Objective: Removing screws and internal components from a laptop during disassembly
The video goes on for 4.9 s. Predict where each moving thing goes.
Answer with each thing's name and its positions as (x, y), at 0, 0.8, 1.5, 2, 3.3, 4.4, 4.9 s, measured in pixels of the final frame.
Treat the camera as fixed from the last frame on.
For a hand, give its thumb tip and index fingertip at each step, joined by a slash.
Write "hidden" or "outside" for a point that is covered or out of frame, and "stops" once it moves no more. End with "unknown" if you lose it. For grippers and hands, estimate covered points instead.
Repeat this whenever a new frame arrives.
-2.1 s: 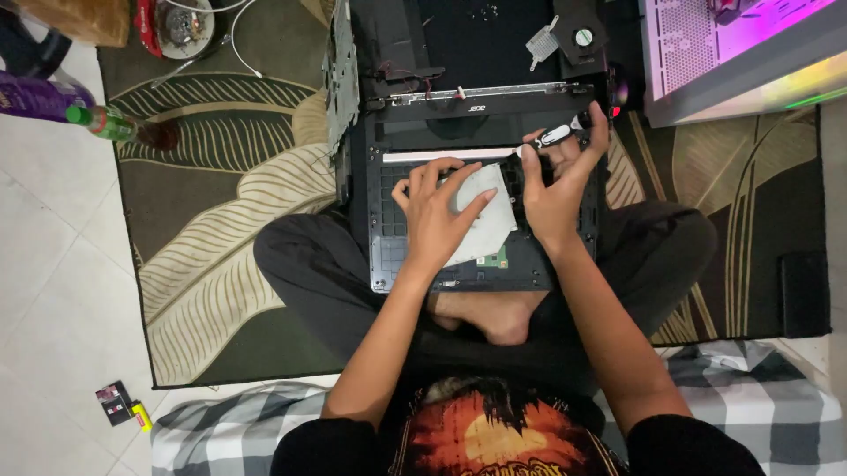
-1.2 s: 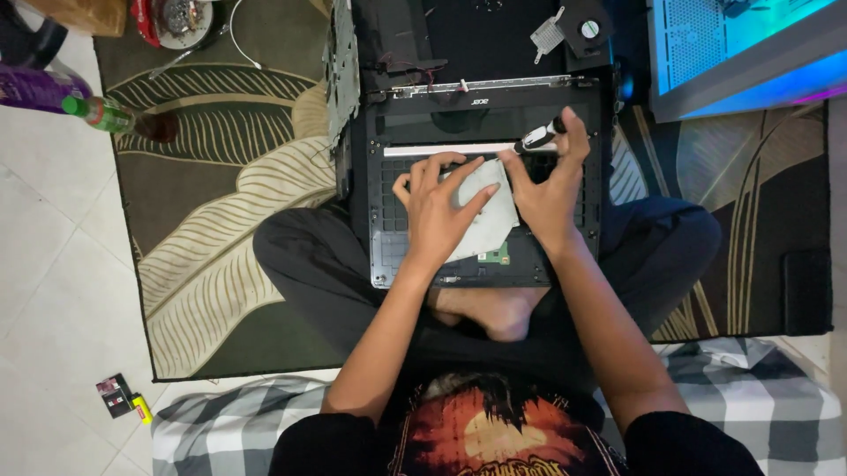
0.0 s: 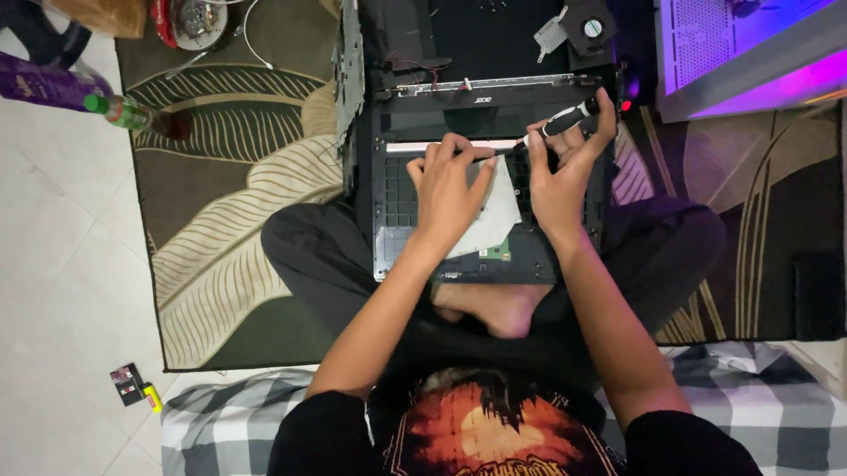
black and white screwdriver: (562, 120) (560, 122) (576, 122) (590, 122) (584, 193) (537, 218) (537, 220)
left hand: (491, 160)/(491, 156) (499, 157)/(500, 157) (496, 154)/(496, 156) (509, 137)/(500, 140) (517, 226)/(517, 176) stops
right hand: (536, 131)/(600, 93) (536, 134)/(591, 95) (550, 129)/(616, 97) (563, 128)/(647, 101) (560, 198)/(634, 174) (521, 224)/(540, 203) (522, 225)/(546, 201)

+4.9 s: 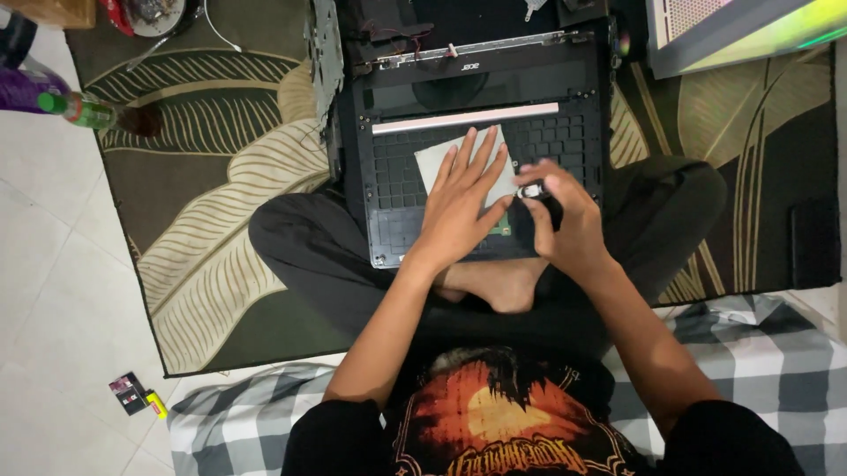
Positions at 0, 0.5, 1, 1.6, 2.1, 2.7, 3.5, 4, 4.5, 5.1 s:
black and white screwdriver: (535, 192) (535, 188) (529, 190) (535, 190) (541, 189) (571, 178) (650, 166) (685, 214) (679, 204) (660, 212)
left hand: (512, 199)/(508, 147) (514, 200)/(510, 146) (515, 201)/(509, 146) (513, 199)/(509, 146) (514, 198)/(509, 146) (513, 198)/(510, 146) (523, 156)/(523, 154) (474, 12)/(489, 9) (526, 119)/(521, 83) (501, 219)/(499, 147)
right hand: (519, 198)/(544, 170) (511, 203)/(541, 166) (513, 207)/(534, 172) (514, 208)/(547, 166) (521, 206)/(561, 170) (545, 189)/(616, 153) (609, 173)/(717, 146) (644, 219)/(743, 204) (640, 217)/(740, 194) (620, 219)/(717, 197)

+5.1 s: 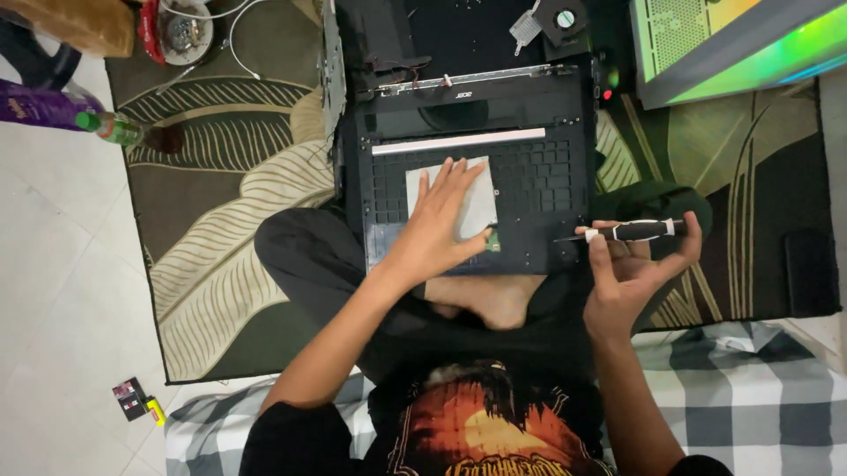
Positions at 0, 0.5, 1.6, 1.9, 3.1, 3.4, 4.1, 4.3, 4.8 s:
black and white screwdriver: (634, 230) (623, 219) (572, 178) (568, 178) (527, 187) (534, 179) (544, 175) stops
slim optical disc drive: (451, 201) (411, 155) (484, 195) (482, 195) (481, 186) (480, 187) (486, 192) stops
silver metal drive cover: (451, 201) (411, 161) hidden hidden hidden hidden hidden hidden hidden
left hand: (487, 235)/(484, 167) (378, 160)/(393, 131) (491, 204)/(497, 184) (490, 204)/(497, 184) (496, 191)/(498, 169) (497, 194)/(498, 172) stops
right hand: (597, 236)/(685, 217) (593, 223)/(677, 207) (540, 179)/(618, 157) (540, 180)/(613, 159) (516, 192)/(540, 164) (506, 192)/(553, 156) (517, 191)/(571, 136) (520, 191)/(578, 139) (520, 190)/(568, 154)

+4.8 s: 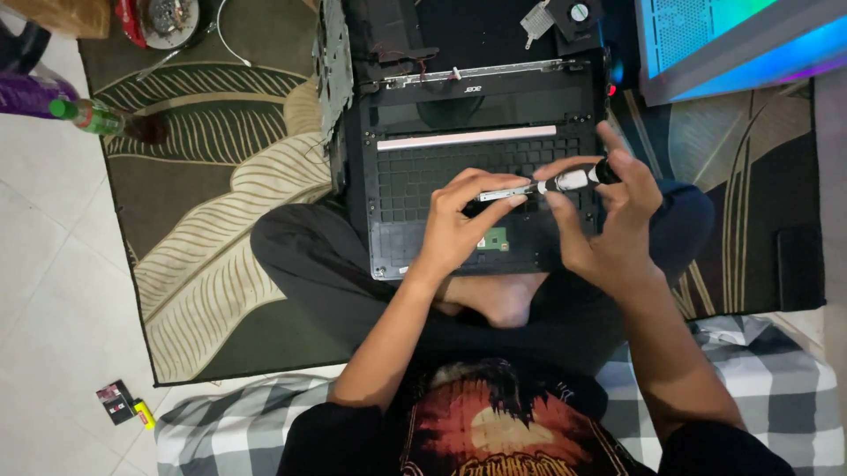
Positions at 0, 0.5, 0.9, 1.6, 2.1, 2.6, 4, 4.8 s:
black and white screwdriver: (574, 178) (631, 162) (559, 37) (516, 68) (521, 62) (588, 179) (644, 134) (586, 235)
slim optical disc drive: (506, 193) (510, 191) (523, 196) (520, 192) (520, 194) (512, 194) (526, 197) (516, 181)
silver metal drive cover: hidden hidden hidden hidden hidden hidden (535, 191) (516, 181)
left hand: (520, 197)/(525, 176) (519, 201)/(525, 181) (518, 208)/(525, 187) (513, 205)/(518, 183) (511, 207)/(516, 185) (512, 204)/(521, 187) (515, 212)/(527, 196) (486, 204)/(492, 180)
right hand: (545, 191)/(607, 156) (571, 162)/(723, 123) (523, 40)/(523, 23) (495, 68)/(492, 51) (494, 61)/(501, 47) (534, 179)/(534, 164) (601, 110)/(601, 110) (548, 220)/(540, 202)

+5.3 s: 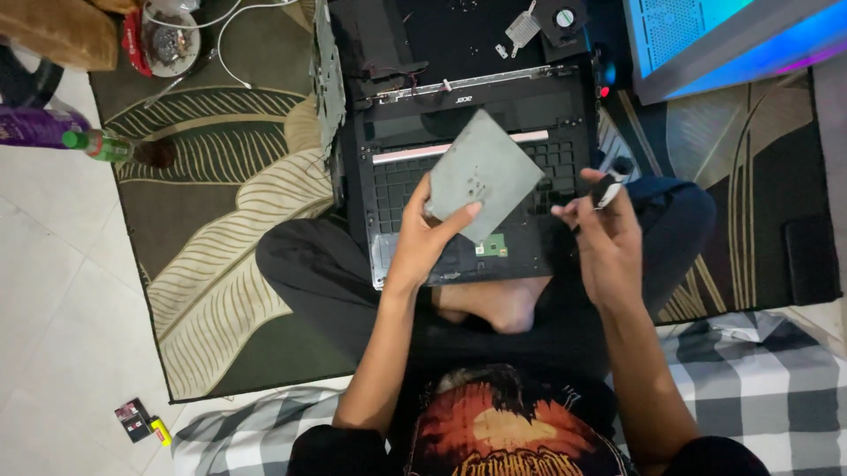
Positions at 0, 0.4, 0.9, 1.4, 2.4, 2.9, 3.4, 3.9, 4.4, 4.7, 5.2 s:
black and white screwdriver: (605, 192) (598, 212) (557, 248) (558, 251) (613, 241) (594, 143) (600, 152) (525, 189) (522, 193) stops
slim optical disc drive: (483, 177) (494, 203) (473, 252) (480, 260) (448, 288) (459, 249) (455, 170) (456, 162) stops
silver metal drive cover: (483, 177) (494, 203) (473, 252) (480, 260) (518, 262) (516, 144) (535, 130) stops
left hand: (483, 206)/(461, 165) (486, 228)/(466, 186) (466, 262)/(445, 225) (452, 264)/(449, 234) (395, 249)/(455, 242) (432, 252)/(443, 235) (457, 185)/(434, 142) (444, 167)/(436, 139) (454, 174)/(437, 142) (434, 165)/(434, 137) (424, 177)/(425, 152)
right hand: (582, 202)/(586, 173) (577, 215)/(581, 211) (520, 264)/(545, 251) (518, 259)/(543, 256) (544, 246)/(587, 258) (555, 143)/(579, 147) (595, 142)/(579, 130) (525, 187)/(519, 176) (513, 190)/(508, 178) (501, 192)/(501, 179) (504, 188)/(505, 176)

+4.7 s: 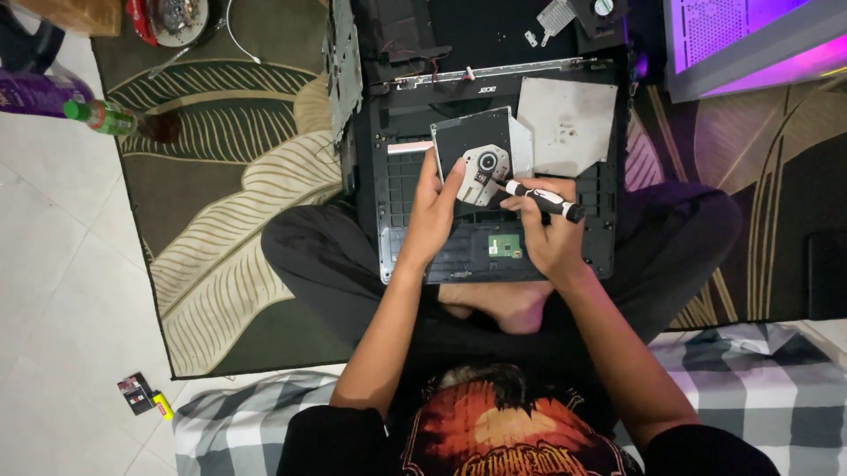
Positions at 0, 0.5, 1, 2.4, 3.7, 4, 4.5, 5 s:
black and white screwdriver: (541, 198) (545, 196) (544, 197) (525, 195) (567, 183) (571, 181) (565, 164) (624, 160)
slim optical disc drive: (480, 157) (480, 158) (479, 159) (472, 157) (471, 152) (467, 150) (476, 149) (523, 168)
left hand: (456, 162)/(458, 131) (444, 173)/(446, 145) (454, 163)/(457, 134) (446, 164)/(450, 135) (474, 176)/(451, 138) (471, 175)/(445, 135) (463, 165)/(442, 133) (537, 188)/(487, 100)
right hand: (525, 194)/(527, 179) (529, 190)/(530, 177) (532, 191)/(531, 177) (499, 190)/(512, 176) (549, 180)/(544, 180) (553, 178)/(548, 176) (530, 159)/(538, 147) (578, 146)/(591, 142)

